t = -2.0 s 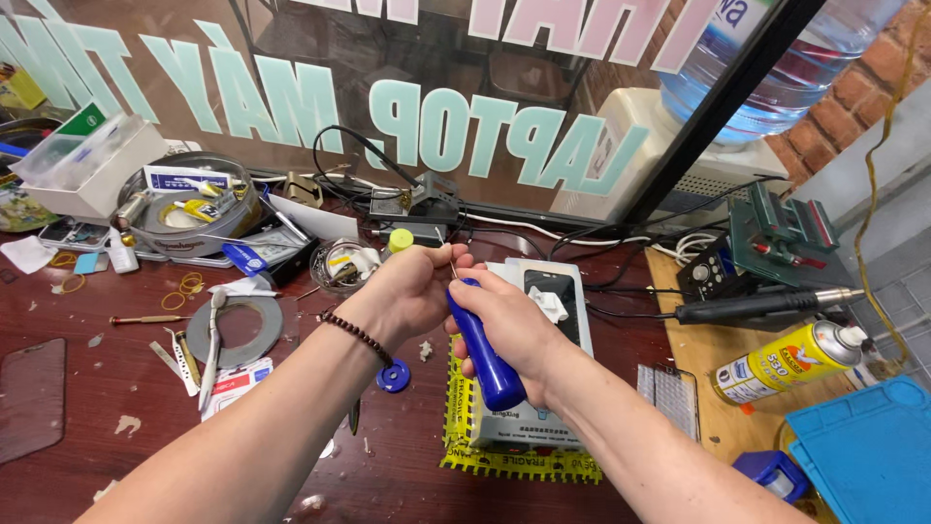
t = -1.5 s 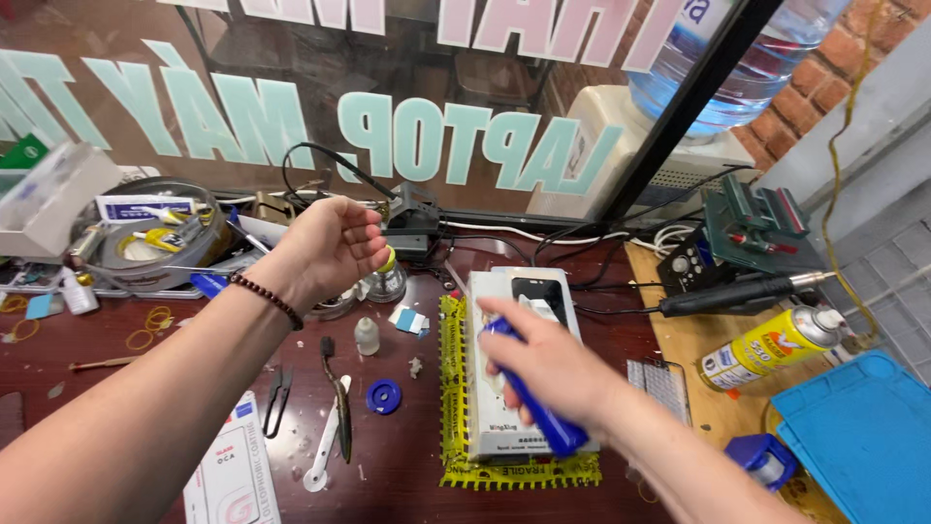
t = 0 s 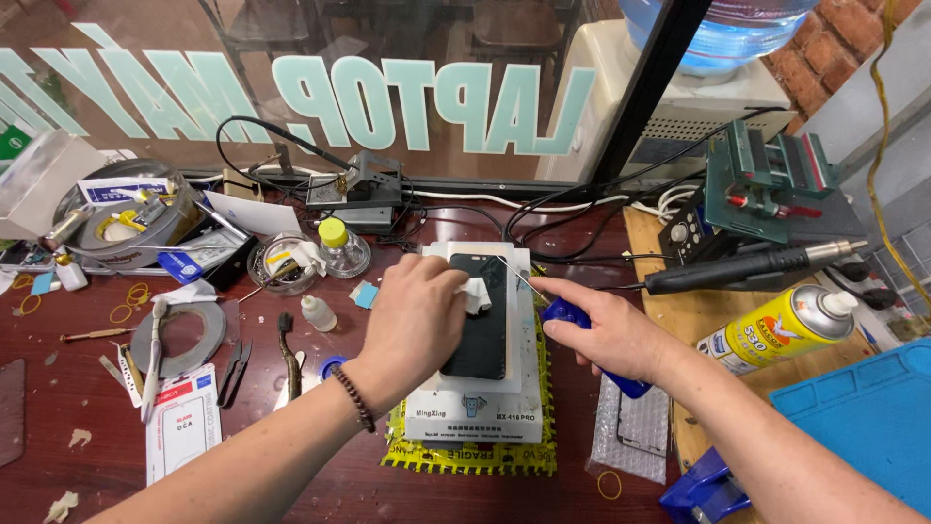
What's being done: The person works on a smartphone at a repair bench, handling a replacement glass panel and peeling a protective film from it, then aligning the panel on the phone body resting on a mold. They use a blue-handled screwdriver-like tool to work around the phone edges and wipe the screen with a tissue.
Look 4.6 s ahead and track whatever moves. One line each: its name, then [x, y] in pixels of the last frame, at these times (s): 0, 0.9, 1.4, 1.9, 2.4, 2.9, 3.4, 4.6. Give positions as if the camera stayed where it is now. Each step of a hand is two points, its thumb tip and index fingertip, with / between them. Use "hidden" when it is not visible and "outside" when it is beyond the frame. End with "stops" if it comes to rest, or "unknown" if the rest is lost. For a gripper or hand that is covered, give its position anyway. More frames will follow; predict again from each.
blue-handled rotary glue remover tool: [589, 338] [573, 328] [567, 330] [568, 331] [582, 330] [574, 332] [594, 318] [587, 318]
left hand: [459, 297]/[463, 285] [515, 328]/[480, 322] stops
right hand: [546, 327]/[529, 280] [535, 328]/[506, 287] [528, 331]/[501, 289] [534, 330]/[506, 288] [542, 333]/[511, 289] [536, 331]/[510, 288] [557, 321]/[527, 279] [546, 314]/[525, 272]

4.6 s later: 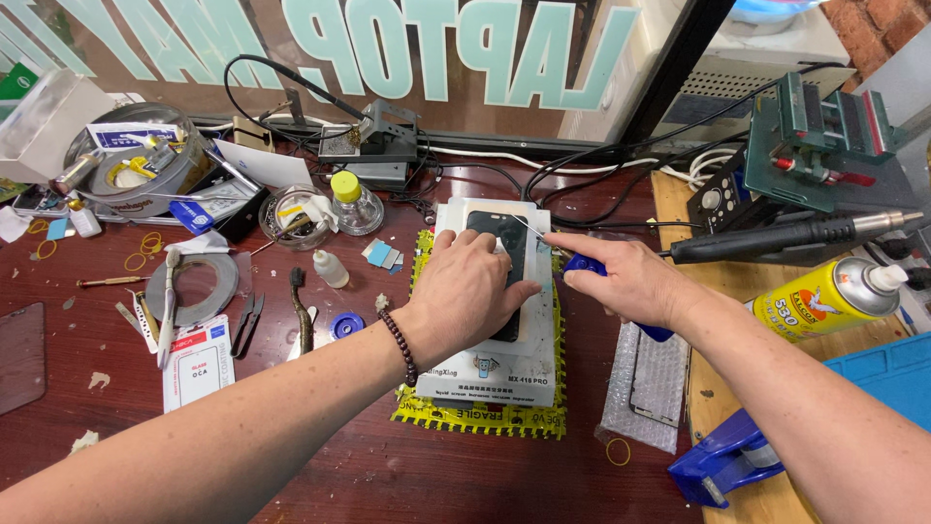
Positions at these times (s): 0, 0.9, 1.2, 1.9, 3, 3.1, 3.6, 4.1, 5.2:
blue-handled rotary glue remover tool: [608, 287] [602, 290] [602, 287] [606, 293] [607, 294] [609, 297] [604, 316] [605, 319] [614, 334]
right hand: [565, 280]/[545, 236] [562, 287]/[535, 243] [560, 285]/[536, 240] [565, 290]/[539, 244] [564, 285]/[545, 240] [566, 288]/[546, 243] [568, 308]/[540, 259] [565, 312]/[537, 261] [572, 325]/[548, 272]

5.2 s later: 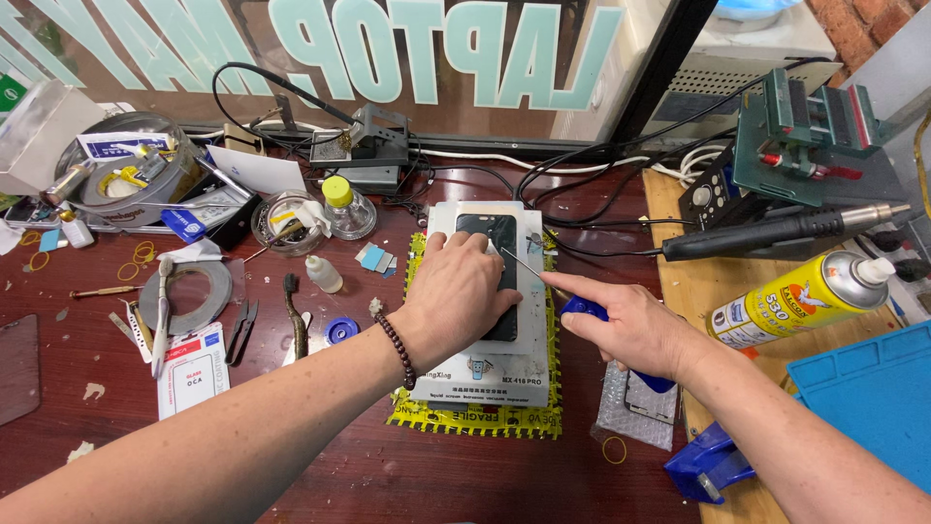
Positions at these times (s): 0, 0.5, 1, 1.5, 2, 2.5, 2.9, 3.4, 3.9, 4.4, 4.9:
blue-handled rotary glue remover tool: [607, 330] [611, 332] [612, 314] [588, 299] [583, 290] [582, 284] [577, 286] [583, 274] [578, 275] [581, 280] [603, 272]
right hand: [564, 323]/[539, 270] [570, 326]/[544, 274] [574, 304]/[553, 256] [546, 296]/[519, 252] [544, 288]/[519, 247] [543, 282]/[519, 242] [540, 283]/[513, 243] [544, 273]/[522, 232] [538, 271]/[515, 232] [545, 275]/[522, 232] [569, 256]/[552, 209]

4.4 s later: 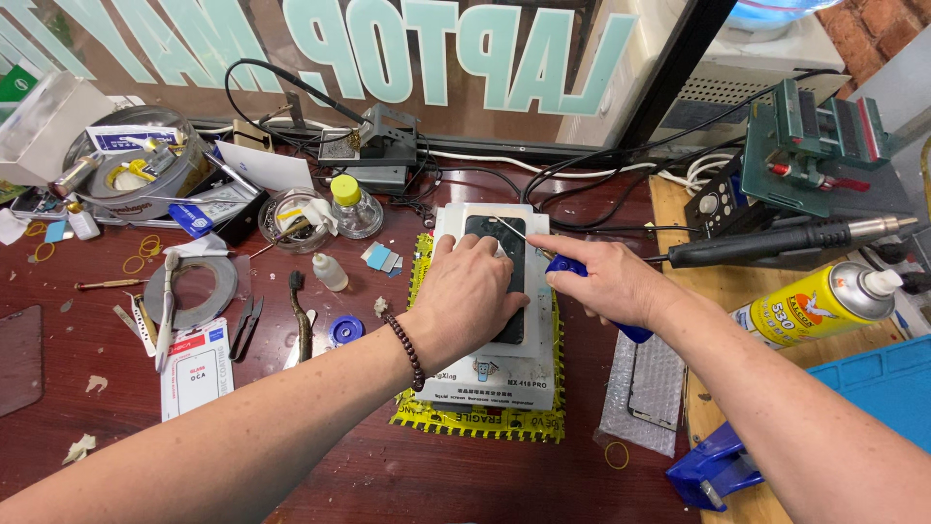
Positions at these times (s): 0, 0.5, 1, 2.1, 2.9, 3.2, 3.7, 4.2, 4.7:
blue-handled rotary glue remover tool: [588, 285] [610, 278] [637, 335] [492, 314] [607, 331] [614, 350] [645, 382] [657, 338] [624, 302]
left hand: [524, 305]/[495, 287] [523, 300]/[495, 285] [515, 277]/[493, 270] [460, 174]/[469, 178] [374, 231]/[377, 240] [395, 312]/[393, 310] [402, 322]/[394, 316] [400, 276]/[404, 256] [516, 308]/[504, 265]
right hand: [551, 280]/[529, 236] [576, 262]/[559, 214] [603, 303]/[585, 251] [445, 249]/[444, 226] [556, 273]/[554, 245] [562, 288]/[560, 261] [597, 313]/[594, 285] [607, 293]/[609, 252] [581, 278]/[572, 236]

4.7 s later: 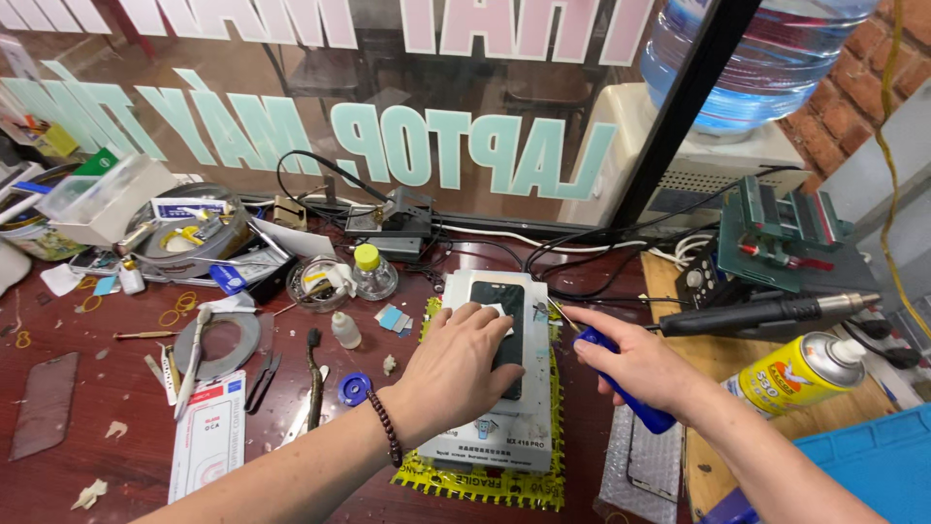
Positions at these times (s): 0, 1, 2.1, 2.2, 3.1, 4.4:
blue-handled rotary glue remover tool: [617, 373] [582, 344] [579, 344] [579, 343] [577, 337] [572, 335]
left hand: [515, 375]/[504, 334] [547, 386]/[499, 342] stops
right hand: [576, 348]/[567, 310] [550, 349]/[524, 314] [546, 346]/[523, 311] [546, 345]/[521, 310] [547, 339]/[522, 306] [542, 338]/[517, 305]

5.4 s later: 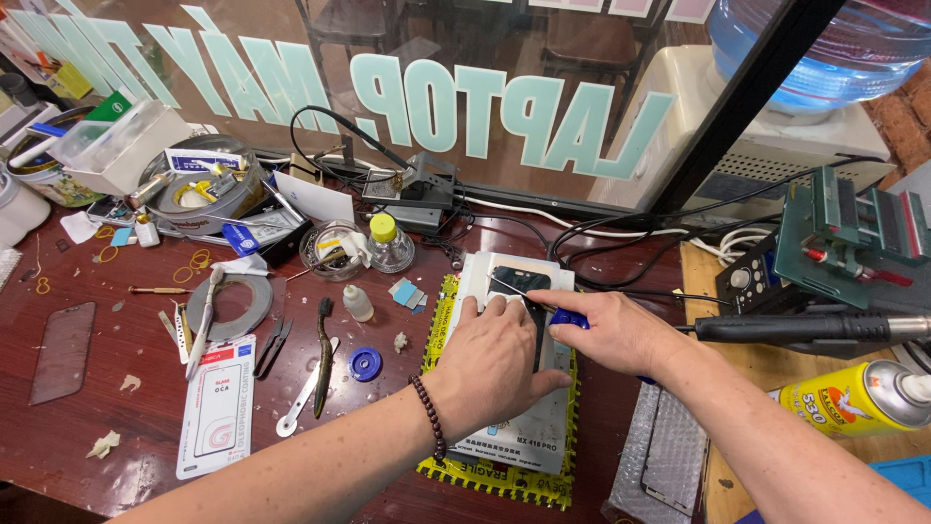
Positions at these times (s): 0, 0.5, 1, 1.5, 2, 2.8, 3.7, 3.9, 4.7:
blue-handled rotary glue remover tool: [591, 333] [595, 328] [591, 329] [600, 329] [649, 381] [546, 396] [523, 371] [523, 369] [540, 370]
left hand: [567, 388]/[513, 338] [569, 388]/[513, 341] [568, 388]/[513, 339] [565, 381]/[517, 344] [556, 278]/[543, 268] [486, 269]/[498, 284] [493, 249]/[502, 264] [495, 247]/[503, 262] [496, 243]/[508, 249]
right hand: [556, 333]/[532, 294] [562, 329]/[538, 290] [557, 329]/[535, 289] [562, 322]/[546, 285] [627, 324]/[589, 288] [494, 359]/[490, 318] [484, 346]/[500, 292] [486, 345]/[503, 288] [487, 329]/[502, 289]

